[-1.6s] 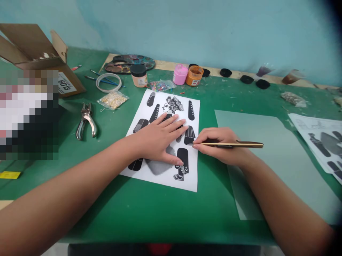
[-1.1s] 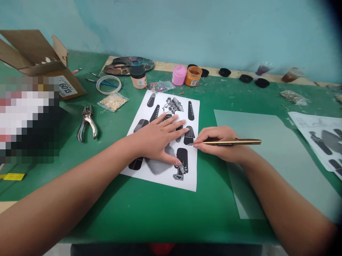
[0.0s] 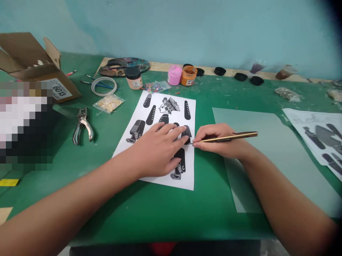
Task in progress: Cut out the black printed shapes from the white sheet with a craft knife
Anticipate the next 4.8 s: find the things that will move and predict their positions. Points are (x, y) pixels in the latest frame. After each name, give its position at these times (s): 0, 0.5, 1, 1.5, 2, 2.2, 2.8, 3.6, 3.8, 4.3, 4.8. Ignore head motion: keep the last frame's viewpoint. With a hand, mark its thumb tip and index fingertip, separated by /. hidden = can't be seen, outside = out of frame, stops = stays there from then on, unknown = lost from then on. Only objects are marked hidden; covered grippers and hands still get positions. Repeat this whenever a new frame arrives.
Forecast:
white sheet with black printed shapes: (160, 136) (164, 131) (164, 132) (165, 132) (166, 131) (166, 131) (165, 130) (173, 123) stops
gold and black craft knife: (223, 139) (224, 141) (224, 141) (227, 144) (226, 143) (226, 142) (233, 132) (210, 142) (204, 142) (202, 144) (203, 147)
left hand: (182, 159)/(188, 136) (192, 164)/(186, 129) (186, 163)/(188, 130) (186, 163)/(187, 130) (187, 163)/(188, 130) (186, 163)/(187, 130) (180, 165)/(188, 130) (172, 156)/(183, 128) (165, 147)/(181, 130) (163, 144)/(180, 131) (164, 145)/(180, 133)
right hand: (196, 145)/(197, 147) (195, 145)/(196, 147) (196, 146)/(196, 147) (197, 147)/(197, 149) (198, 146)/(199, 149) (198, 146)/(199, 148) (204, 124)/(199, 120) (179, 143)/(178, 144) (176, 146)/(175, 147) (175, 145)/(174, 147) (176, 147)/(173, 149)

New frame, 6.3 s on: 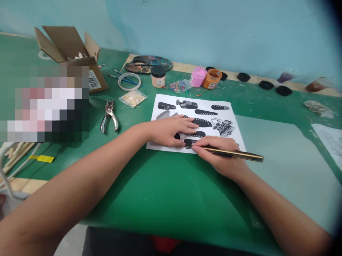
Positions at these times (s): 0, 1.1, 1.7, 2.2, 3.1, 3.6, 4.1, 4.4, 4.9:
gold and black craft knife: (226, 152) (225, 160) (228, 159) (229, 155) (232, 144) (227, 145) stops
right hand: (197, 147)/(193, 150) (196, 151)/(193, 154) (198, 152)/(195, 154) (200, 153)/(196, 153) (200, 144)/(200, 143) (197, 147)/(195, 147) stops

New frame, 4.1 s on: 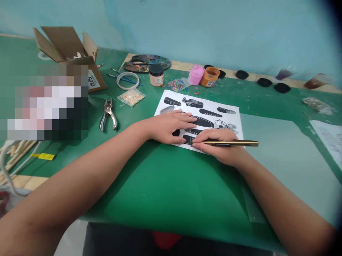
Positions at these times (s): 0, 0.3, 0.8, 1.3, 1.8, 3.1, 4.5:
white sheet with black printed shapes: (197, 123) (197, 123) (196, 123) (196, 123) (196, 123) (195, 123) (172, 133)
right hand: (196, 145)/(194, 146) (197, 145)/(194, 146) (195, 145)/(194, 144) (195, 147)/(194, 147) (197, 145)/(195, 146) (201, 146)/(200, 148) (209, 131)/(202, 125)

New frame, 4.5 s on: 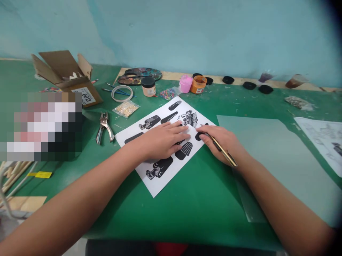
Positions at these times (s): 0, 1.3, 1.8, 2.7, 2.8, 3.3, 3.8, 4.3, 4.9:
white sheet with black printed shapes: (167, 141) (161, 158) (161, 156) (160, 157) (161, 157) (160, 157) (160, 157) (161, 149) (161, 144)
gold and black craft knife: (219, 147) (230, 148) (229, 152) (230, 160) (230, 159) (230, 157) (236, 144) (224, 163) (229, 147)
left hand: (182, 147)/(190, 137) (183, 144)/(187, 132) (188, 146)/(189, 132) stops
right hand: (201, 136)/(194, 130) (201, 149)/(201, 151) (200, 152)/(200, 153) (200, 153)/(202, 158) (201, 153)/(202, 158) (203, 155)/(203, 158) (205, 145)/(207, 146) (200, 149)/(190, 147) (201, 147)/(198, 149)

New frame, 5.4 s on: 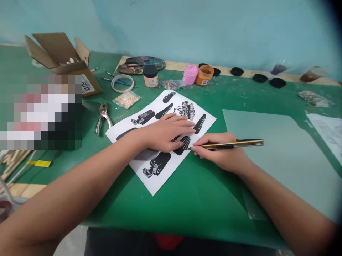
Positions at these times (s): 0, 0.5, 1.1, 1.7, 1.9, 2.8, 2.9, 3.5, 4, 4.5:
white sheet with black printed shapes: (162, 137) (162, 137) (162, 137) (162, 136) (162, 137) (176, 126) stops
gold and black craft knife: (226, 144) (225, 146) (226, 153) (227, 151) (229, 145) (227, 147) (223, 147) (217, 149) stops
left hand: (184, 145)/(196, 132) (185, 146)/(196, 134) (187, 147)/(196, 132) (187, 147)/(196, 133) (186, 147)/(196, 132) (181, 143)/(197, 138) (180, 145)/(198, 139) (177, 150)/(197, 137) stops
right hand: (194, 148)/(196, 151) (194, 148)/(195, 151) (195, 151)/(195, 155) (195, 152)/(196, 155) (198, 146)/(199, 149) (191, 149)/(192, 150) (189, 150)/(189, 152) (185, 151)/(185, 153) (185, 153)/(185, 155) (186, 154)/(186, 159)

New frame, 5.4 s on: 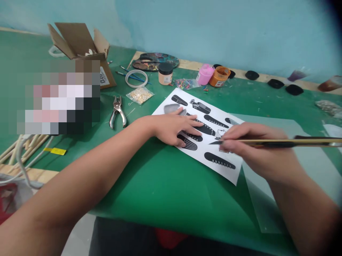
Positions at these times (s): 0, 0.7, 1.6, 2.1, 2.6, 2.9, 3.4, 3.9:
gold and black craft knife: (278, 142) (222, 140) (221, 145) (222, 145) (224, 145) (225, 147) (228, 148) (230, 147)
left hand: (183, 146)/(203, 137) (183, 144)/(201, 131) stops
right hand: (216, 144)/(218, 144) (189, 145)/(191, 146) (189, 147)/(189, 149) (192, 148)/(191, 151) (193, 148)/(193, 151) (194, 149)/(194, 151) (196, 149)/(196, 152) (198, 150)/(198, 153)

